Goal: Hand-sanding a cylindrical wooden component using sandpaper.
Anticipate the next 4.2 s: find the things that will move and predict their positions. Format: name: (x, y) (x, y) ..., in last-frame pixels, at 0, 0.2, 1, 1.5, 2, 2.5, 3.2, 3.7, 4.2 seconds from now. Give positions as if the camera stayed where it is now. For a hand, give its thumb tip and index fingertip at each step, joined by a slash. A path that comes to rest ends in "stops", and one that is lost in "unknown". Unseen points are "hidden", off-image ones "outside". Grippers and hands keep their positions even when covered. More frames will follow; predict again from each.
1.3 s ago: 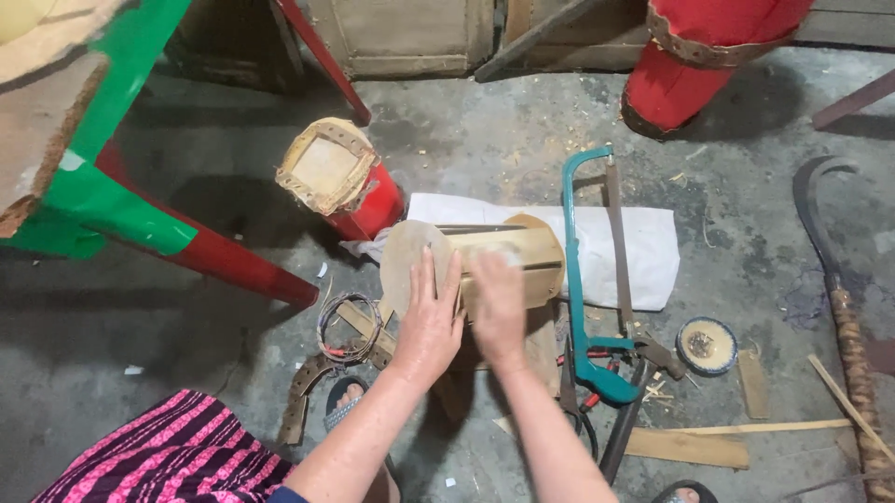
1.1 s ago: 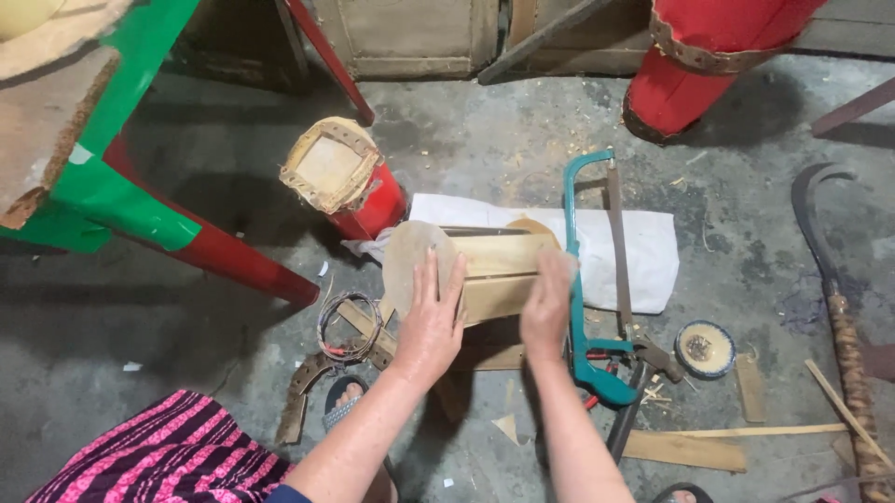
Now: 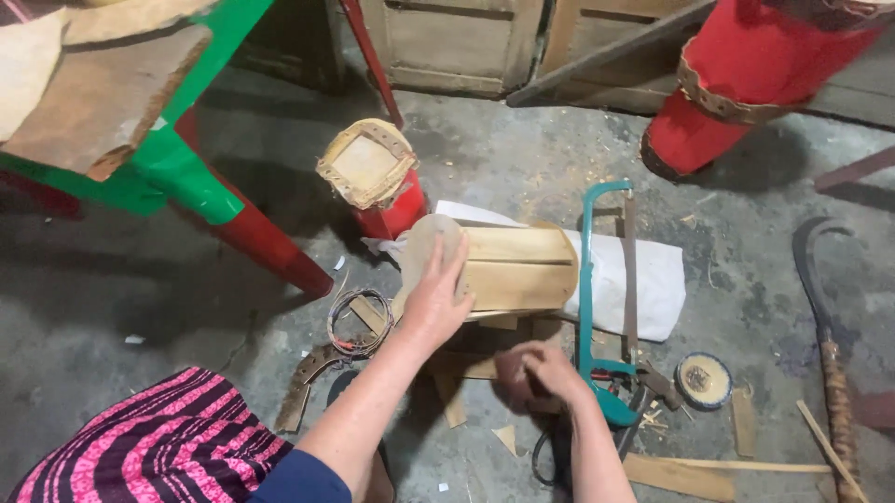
slatted wooden drum body: (487, 268) (481, 268) (497, 271) (495, 250) (337, 292) (328, 303) (351, 308) (370, 306) (370, 306)
dark red sandpaper piece: (513, 374) (502, 402) stops
left hand: (472, 297)/(467, 234) (473, 300)/(471, 237) (470, 295)/(400, 237) (454, 259)/(419, 221) (300, 305)/(286, 261) (294, 311)/(268, 271) (287, 302)/(288, 250) (305, 274)/(299, 239) (319, 295)/(348, 221)
right hand: (522, 358)/(510, 352) (553, 322)/(562, 316) (559, 282)/(589, 274) (566, 269)/(583, 262) (408, 309)/(435, 291) (367, 323)/(403, 307) (422, 338)/(428, 322) (524, 349)/(529, 336) (587, 393)/(602, 380)

